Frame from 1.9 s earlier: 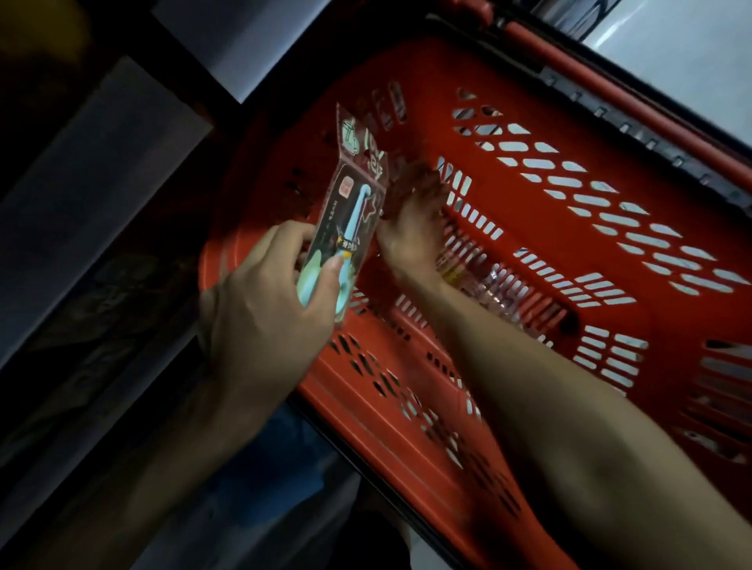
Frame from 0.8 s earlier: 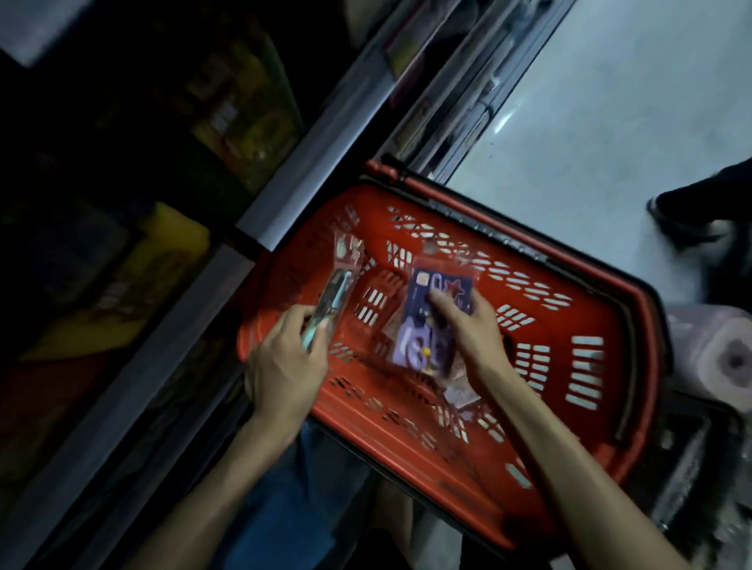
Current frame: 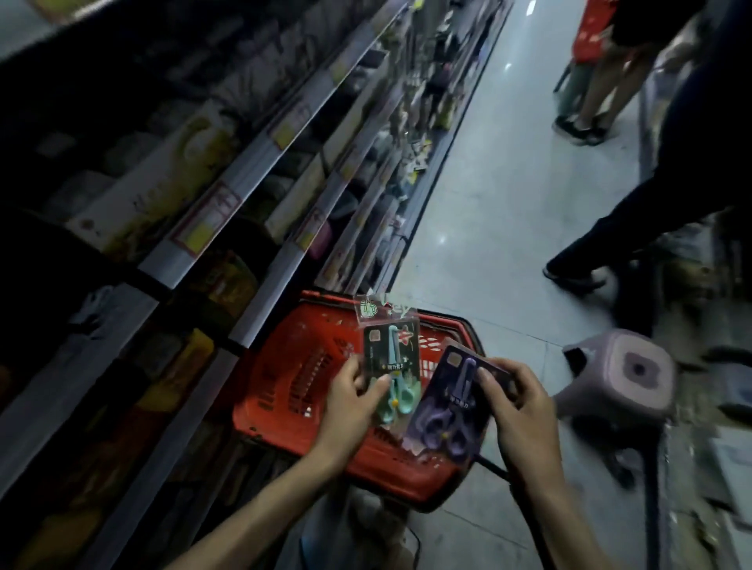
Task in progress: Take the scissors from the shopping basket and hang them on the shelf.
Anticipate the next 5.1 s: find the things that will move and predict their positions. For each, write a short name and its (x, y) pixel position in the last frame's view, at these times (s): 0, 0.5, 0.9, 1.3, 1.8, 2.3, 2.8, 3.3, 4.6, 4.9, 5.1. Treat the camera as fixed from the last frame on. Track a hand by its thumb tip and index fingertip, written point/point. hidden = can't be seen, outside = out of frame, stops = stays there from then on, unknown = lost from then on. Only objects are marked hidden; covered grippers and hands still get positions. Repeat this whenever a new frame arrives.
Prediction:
mint green scissors pack: (391, 364) (681, 465) outside hidden hidden hidden hidden hidden hidden hidden hidden
purple scissors pack: (456, 400) outside outside hidden hidden hidden hidden hidden hidden hidden hidden
left hand: (383, 381)/(384, 366) (668, 486)/(657, 469) outside unknown
right hand: (481, 372)/(482, 366) outside unknown

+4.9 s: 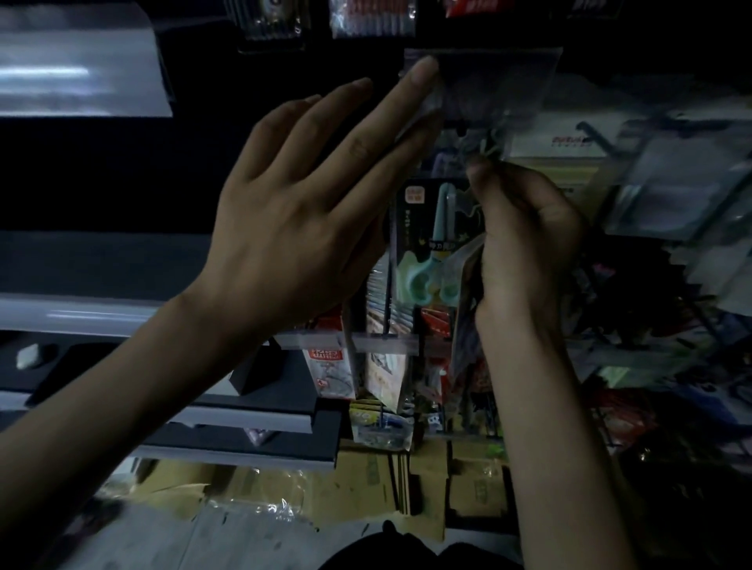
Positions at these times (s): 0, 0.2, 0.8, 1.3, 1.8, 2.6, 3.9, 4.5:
mint green scissors pack: (437, 233) (440, 233) (439, 223) (445, 219) (449, 232) (444, 210) (429, 205) (433, 207)
purple scissors pack: (466, 308) (467, 304) (450, 304) (486, 314) (526, 338) (486, 329) hidden hidden
clear plastic price tag holder: (482, 85) (482, 84) (482, 83) (463, 148) (453, 165) stops
left hand: (380, 180)/(414, 102) (388, 184)/(419, 110) (386, 187)/(410, 116) (370, 241)/(401, 210) (404, 251)/(404, 246) (412, 235)/(409, 239) (411, 240)/(399, 235) (416, 236)/(400, 233)
right hand: (478, 169)/(477, 166) (477, 159)/(474, 165) (473, 160)/(470, 175) (475, 174)/(476, 181) (468, 187)/(469, 193) (468, 220)/(473, 230) (435, 244)/(461, 274) (437, 238)/(463, 264)

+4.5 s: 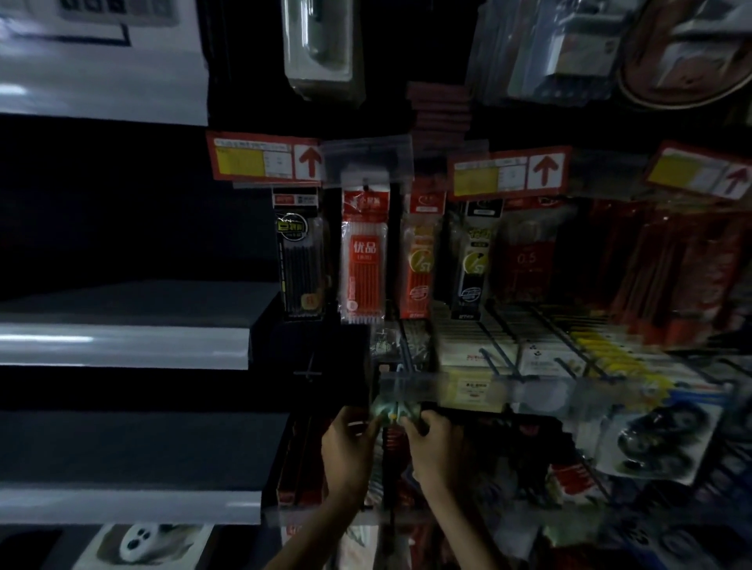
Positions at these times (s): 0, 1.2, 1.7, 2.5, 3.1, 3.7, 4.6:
purple scissors pack: hidden hidden (417, 497) (419, 536) (434, 520) (412, 471) (405, 445)
clear plastic price tag holder: (408, 388) (408, 388) (408, 388) (408, 388) (408, 388) (406, 356) (406, 374)

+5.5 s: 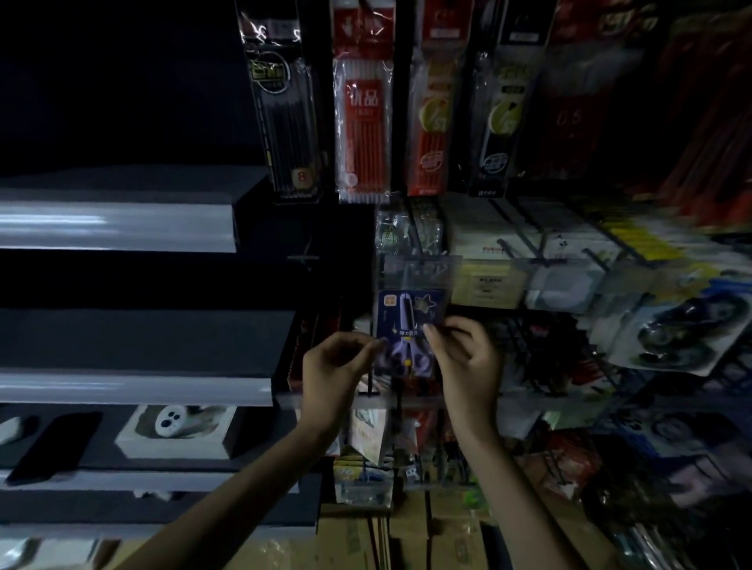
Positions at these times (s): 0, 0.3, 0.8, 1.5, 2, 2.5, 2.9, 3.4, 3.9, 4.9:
purple scissors pack: (410, 327) (409, 314) (406, 302) (402, 299) (403, 304) (403, 304) hidden hidden hidden hidden
left hand: (380, 347)/(376, 348) (385, 332)/(382, 333) (382, 317)/(376, 319) (386, 316)/(377, 310) (371, 334)/(365, 328) (251, 525)/(243, 482) outside unknown
right hand: (429, 330)/(441, 326) (428, 315)/(438, 317) (421, 310)/(435, 305) (415, 313)/(434, 298) (424, 334)/(452, 313) (309, 492)/(310, 445) outside unknown

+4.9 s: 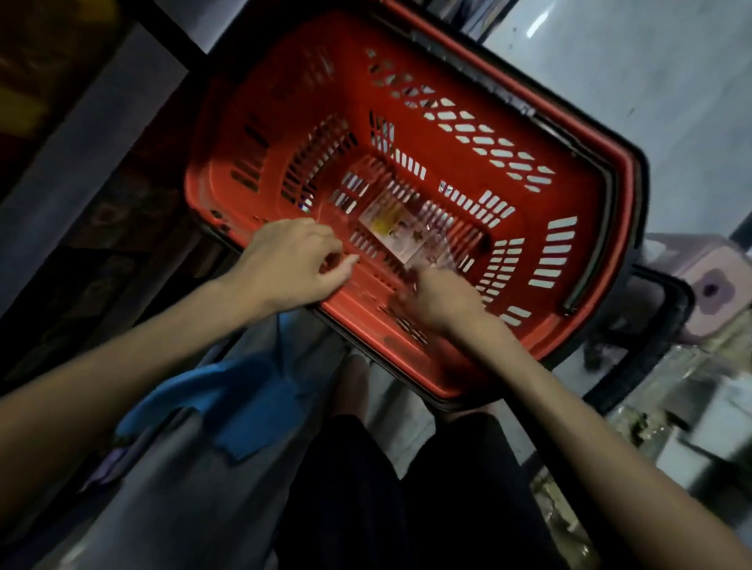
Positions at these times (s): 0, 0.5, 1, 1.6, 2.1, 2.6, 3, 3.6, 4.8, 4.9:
pink scissors pack: (397, 227) (377, 223) (359, 231) (382, 223) (414, 218) (528, 185) hidden hidden hidden hidden
purple scissors pack: (437, 253) (437, 253) (437, 253) (419, 228) (429, 229) (543, 43) hidden hidden hidden hidden
left hand: (357, 255)/(327, 266) (350, 249)/(341, 256) (345, 249)/(340, 256) (349, 250)/(341, 255) (367, 264)/(357, 188) (424, 136)/outside unknown
right hand: (395, 293)/(410, 277) (420, 251)/(424, 234) (394, 248)/(390, 246) (417, 252)/(422, 239) (471, 242)/(461, 259) (583, 123)/(583, 119) unknown

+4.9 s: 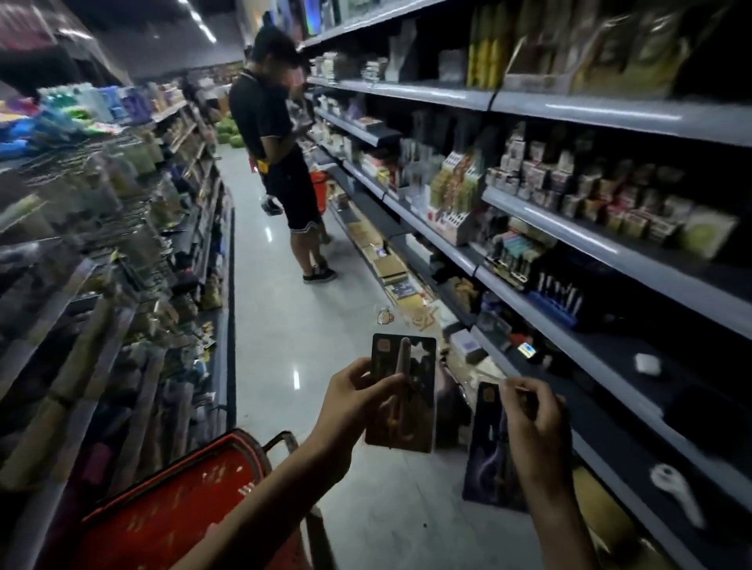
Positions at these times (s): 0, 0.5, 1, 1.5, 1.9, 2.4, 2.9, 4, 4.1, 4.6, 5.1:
pink scissors pack: (402, 388) (639, 402) outside hidden hidden hidden hidden hidden hidden hidden hidden
purple scissors pack: (493, 444) (703, 524) outside hidden hidden hidden hidden hidden hidden hidden hidden
left hand: (402, 376)/(400, 362) (617, 367)/(622, 394) outside unknown
right hand: (506, 380)/(503, 381) outside outside unknown

